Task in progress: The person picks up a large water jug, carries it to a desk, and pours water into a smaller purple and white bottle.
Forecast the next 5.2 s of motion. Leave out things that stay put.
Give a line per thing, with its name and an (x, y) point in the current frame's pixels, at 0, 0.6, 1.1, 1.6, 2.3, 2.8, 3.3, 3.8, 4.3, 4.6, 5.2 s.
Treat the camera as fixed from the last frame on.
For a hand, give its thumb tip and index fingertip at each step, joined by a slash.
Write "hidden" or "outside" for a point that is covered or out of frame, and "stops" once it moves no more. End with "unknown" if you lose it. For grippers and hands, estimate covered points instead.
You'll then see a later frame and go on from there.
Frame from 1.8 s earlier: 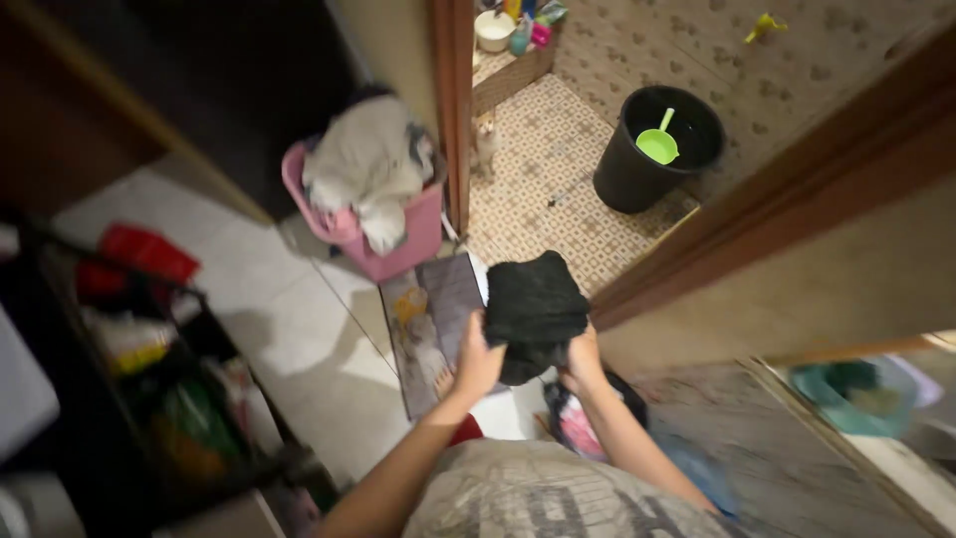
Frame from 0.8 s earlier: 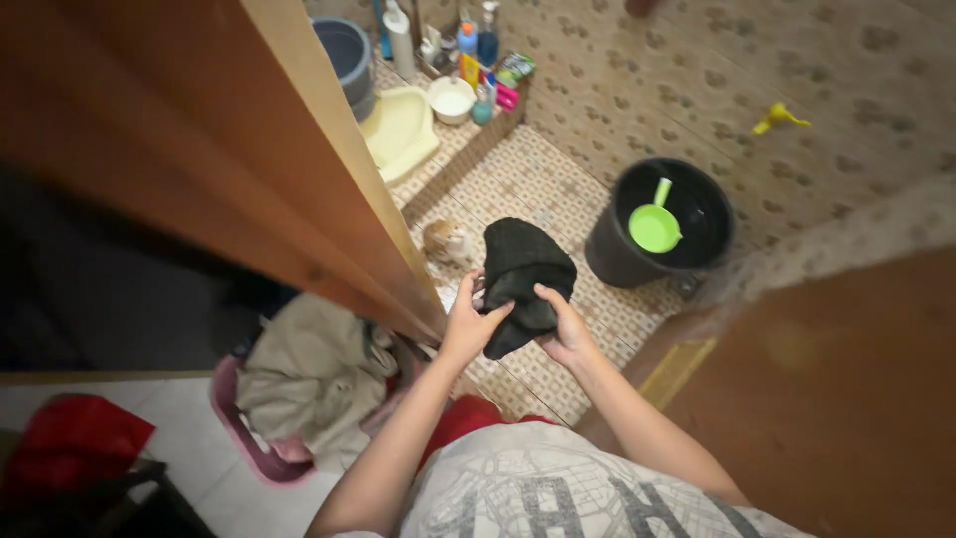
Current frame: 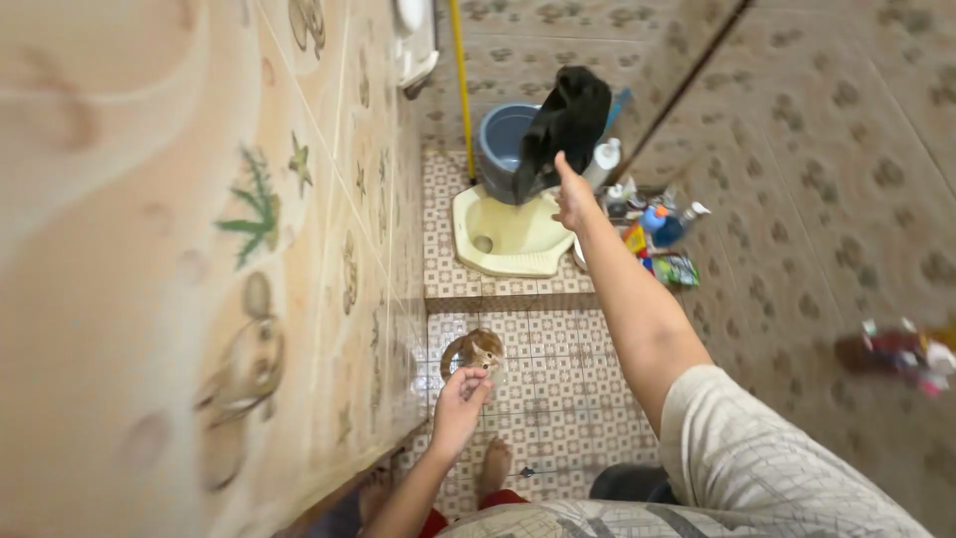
black cloth: (565, 127) (523, 158) hidden hidden hidden hidden hidden hidden hidden hidden hidden
left hand: (488, 384)/(485, 378) (509, 347)/(506, 340) (355, 536)/(356, 529) outside outside unknown
right hand: (565, 148)/(562, 174) (545, 313)/(540, 322) (370, 516)/(374, 526) outside outside outside unknown

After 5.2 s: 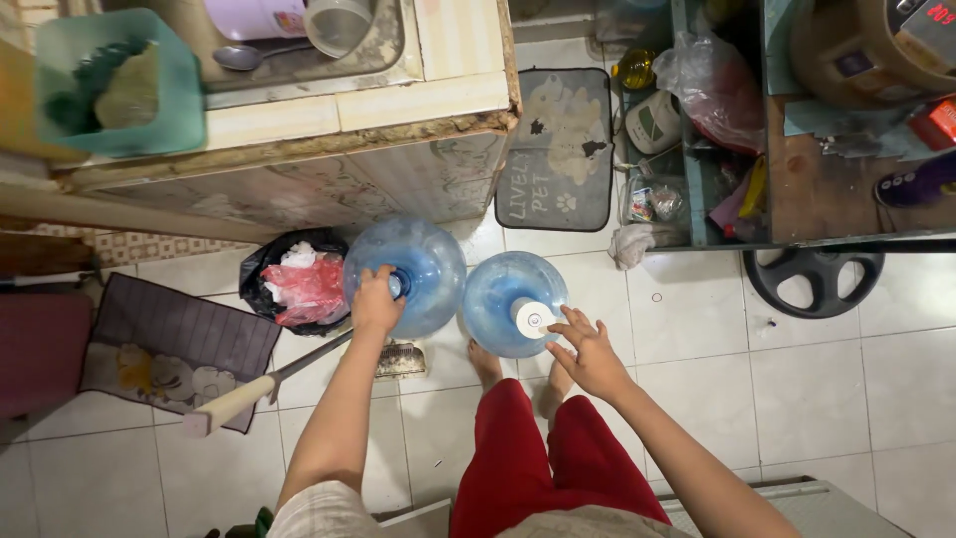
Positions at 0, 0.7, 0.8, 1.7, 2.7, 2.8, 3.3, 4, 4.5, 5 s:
large blue open-neck water jug: (405, 275) (394, 289) (419, 296) (847, 413) outside outside outside outside outside outside
left hand: (401, 301)/(390, 269) (393, 353)/(367, 282) (426, 380)/(404, 296) outside outside outside outside outside outside outside
right hand: (549, 349)/(549, 331) (598, 373)/(597, 346) (615, 385)/(617, 352) outside outside outside outside outside outside outside

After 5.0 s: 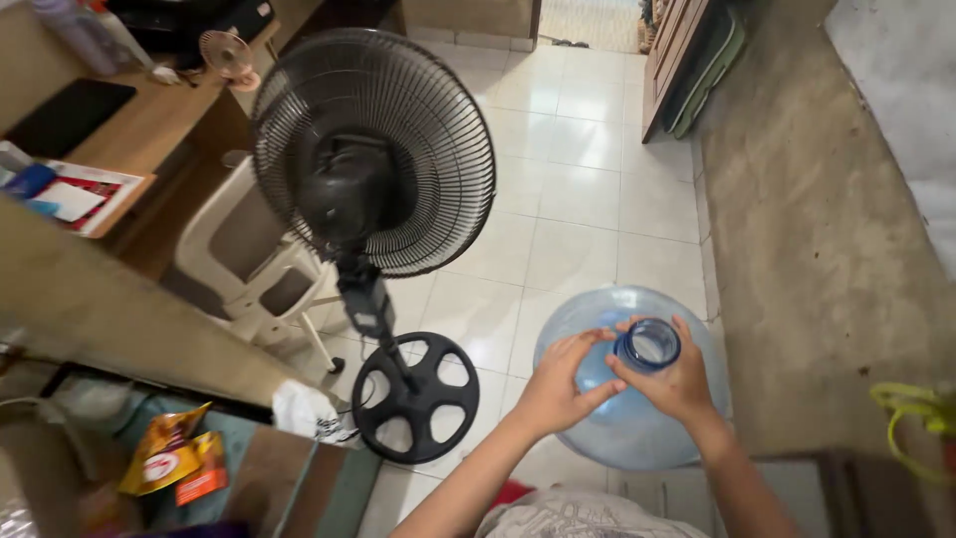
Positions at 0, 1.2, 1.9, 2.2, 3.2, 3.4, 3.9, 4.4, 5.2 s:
large blue open-neck water jug: (632, 377) (464, 56) outside outside (39, 2) stops
purple and white bottle: (82, 37) (82, 37) (82, 37) (82, 37) (87, 51) (84, 50) (40, 17) outside outside
purple bottle lid with ring handle: hidden hidden outside outside (58, 30) (56, 29) outside outside outside
left hand: (623, 391)/(610, 338) outside outside outside outside outside outside outside outside
right hand: (610, 363)/(627, 330) (457, 54)/(436, 28) outside outside (61, 40)/(45, 14) (65, 41)/(41, 12) (32, 8)/outside outside outside

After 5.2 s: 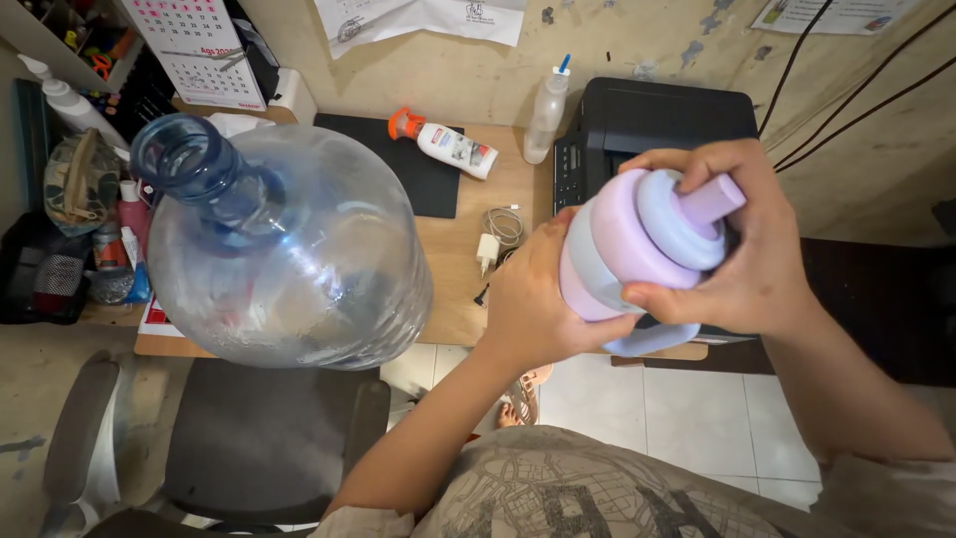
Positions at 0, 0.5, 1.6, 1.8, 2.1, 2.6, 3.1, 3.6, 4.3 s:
purple and white bottle: (600, 262) (599, 344) (470, 381) (484, 368) (486, 357) (496, 363) (481, 372) (483, 368) (484, 360)
purple bottle lid with ring handle: (666, 227) (683, 322) (525, 351) (530, 348) (537, 332) (549, 351) (520, 337) (547, 330) (579, 328)
left hand: (634, 311)/(575, 209) (622, 428)/(641, 302) (477, 427)/(522, 343) (493, 424)/(524, 330) (499, 410)/(508, 307) (512, 423)/(525, 317) (506, 425)/(521, 316) (498, 423)/(515, 316) (482, 407)/(471, 320)
right hand: (627, 295)/(687, 184) (757, 325)/(713, 172) (624, 377)/(561, 419) (629, 376)/(569, 385) (663, 348)/(625, 350) (556, 275)/(531, 275) (585, 382)/(631, 386) (644, 359)/(606, 314) (613, 273)/(586, 278)

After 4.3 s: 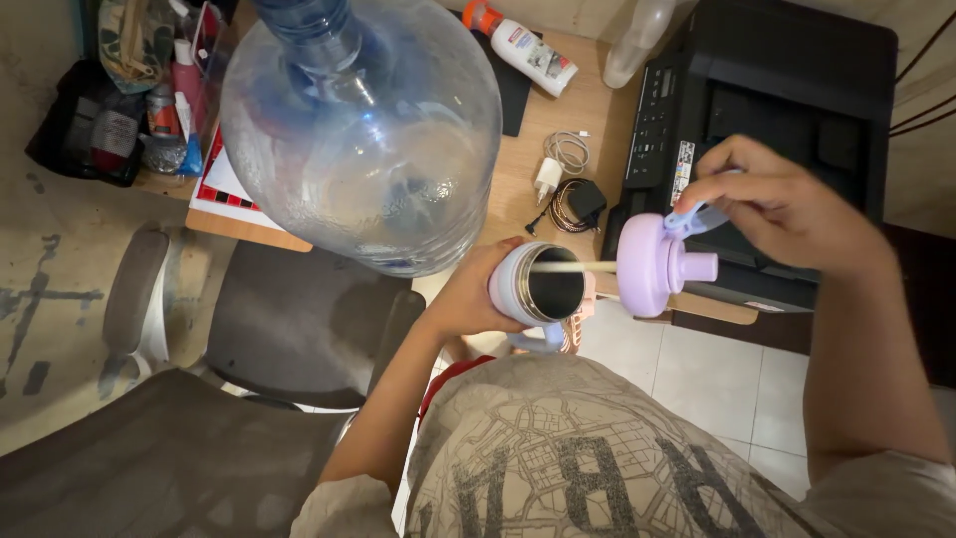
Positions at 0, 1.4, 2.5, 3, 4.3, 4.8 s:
purple and white bottle: (535, 285) (519, 202) (551, 213) (548, 210) (532, 222) (532, 222)
purple bottle lid with ring handle: (657, 265) (561, 199) (567, 193) (560, 189) (517, 215) (492, 183)
left hand: (528, 330)/(529, 242) (545, 230)/(505, 178) (587, 234)/(547, 145) (568, 225)/(552, 157) (540, 242)/(505, 191) (518, 217)/(482, 154)
right hand: (710, 209)/(679, 210) (566, 170)/(590, 146) (571, 139)/(593, 149) (551, 82)/(541, 44) unknown

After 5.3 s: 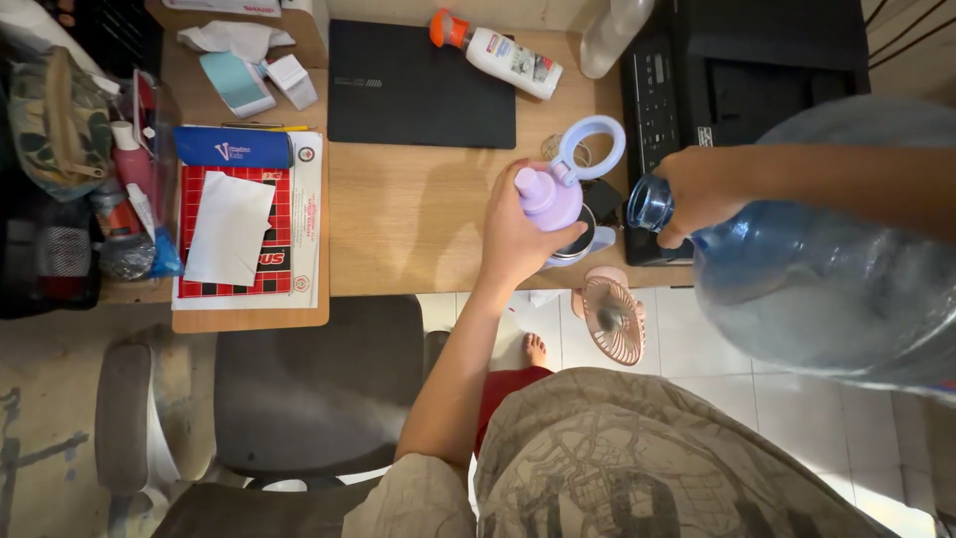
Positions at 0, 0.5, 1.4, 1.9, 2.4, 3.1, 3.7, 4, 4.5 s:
large blue open-neck water jug: (825, 247) (813, 228) (835, 186) (846, 201) (841, 162) (854, 169) (825, 128) (817, 120) (814, 118)
purple bottle lid with ring handle: (551, 196) (552, 196) (552, 205) (549, 207) (548, 196) (554, 210) (536, 217) stops
left hand: (582, 227)/(542, 171) (581, 223)/(539, 166) (583, 230)/(536, 176) (582, 229)/(531, 179) (582, 219)/(526, 170) (588, 240)/(529, 182) (576, 240)/(511, 192) stops
right hand: (671, 247)/(664, 212) (636, 253)/(640, 219) (641, 236)/(619, 195) (635, 249)/(624, 214) (632, 240)/(612, 191) (640, 245)/(628, 195) (637, 231)/(612, 186) (637, 223)/(613, 185) (637, 220)/(611, 179)

